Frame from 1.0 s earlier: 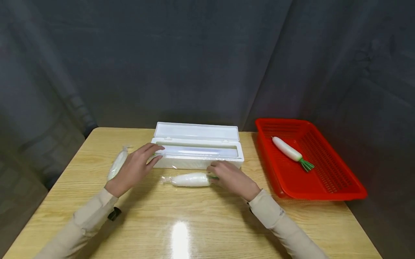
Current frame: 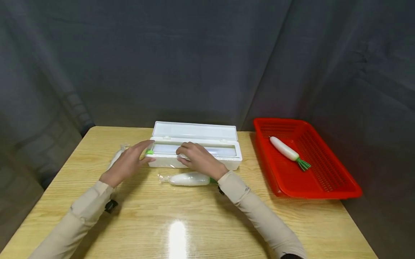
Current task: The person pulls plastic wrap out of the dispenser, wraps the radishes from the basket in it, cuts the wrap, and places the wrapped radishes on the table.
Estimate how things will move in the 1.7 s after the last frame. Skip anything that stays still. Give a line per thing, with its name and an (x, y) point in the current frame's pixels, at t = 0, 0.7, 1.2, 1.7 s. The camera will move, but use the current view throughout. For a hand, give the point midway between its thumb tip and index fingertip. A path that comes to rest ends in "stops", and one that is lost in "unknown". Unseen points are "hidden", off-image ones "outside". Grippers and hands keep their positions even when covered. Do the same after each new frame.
right hand: (177, 159) (163, 156) (151, 153) (150, 154)

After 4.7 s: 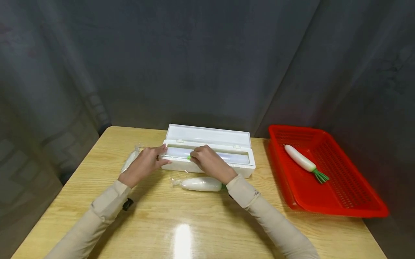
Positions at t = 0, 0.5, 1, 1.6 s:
green slide cutter: (190, 158) (193, 158) (198, 158) (210, 160)
right hand: (192, 162) (195, 162) (202, 163) (212, 165)

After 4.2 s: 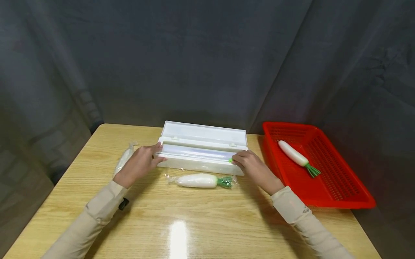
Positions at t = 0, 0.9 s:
green slide cutter: (231, 160) (241, 162)
right hand: (236, 165) (246, 164)

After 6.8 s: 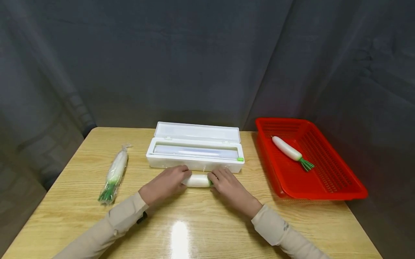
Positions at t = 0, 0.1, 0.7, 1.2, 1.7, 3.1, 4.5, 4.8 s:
white radish in plastic wrap: (198, 181) (198, 181) (199, 184) (200, 185) (200, 184) (202, 187) (193, 202) (194, 203)
left hand: (188, 185) (188, 186) (189, 189) (193, 187) (192, 187) (195, 184) (198, 213) (199, 214)
right hand: (213, 184) (216, 183) (218, 185) (214, 192) (212, 186) (216, 197) (187, 174) (189, 174)

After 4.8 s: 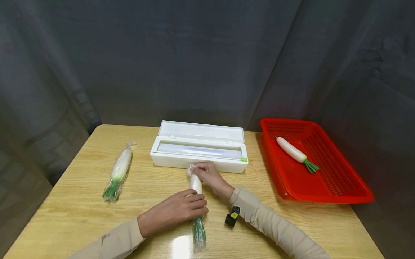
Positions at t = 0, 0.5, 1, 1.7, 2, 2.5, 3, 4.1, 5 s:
white radish in plastic wrap: (197, 202) (198, 204) (199, 204) (189, 197) (186, 195) (180, 194) (166, 187) (139, 171) (141, 174)
left hand: (202, 214) (204, 216) (203, 213) (194, 202) (191, 203) (184, 201) (166, 190) (140, 172) (140, 179)
right hand: (192, 173) (188, 174) (193, 172) (200, 221) (198, 220) (200, 206) (203, 201) (204, 200) (210, 198)

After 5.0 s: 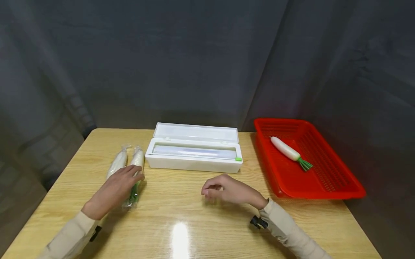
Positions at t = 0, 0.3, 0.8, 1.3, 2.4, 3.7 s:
left hand: (136, 180) (142, 174) (156, 159) (160, 153) (162, 155) (162, 149)
right hand: (205, 198) (213, 177) (220, 163) (225, 159) (228, 160) (228, 154)

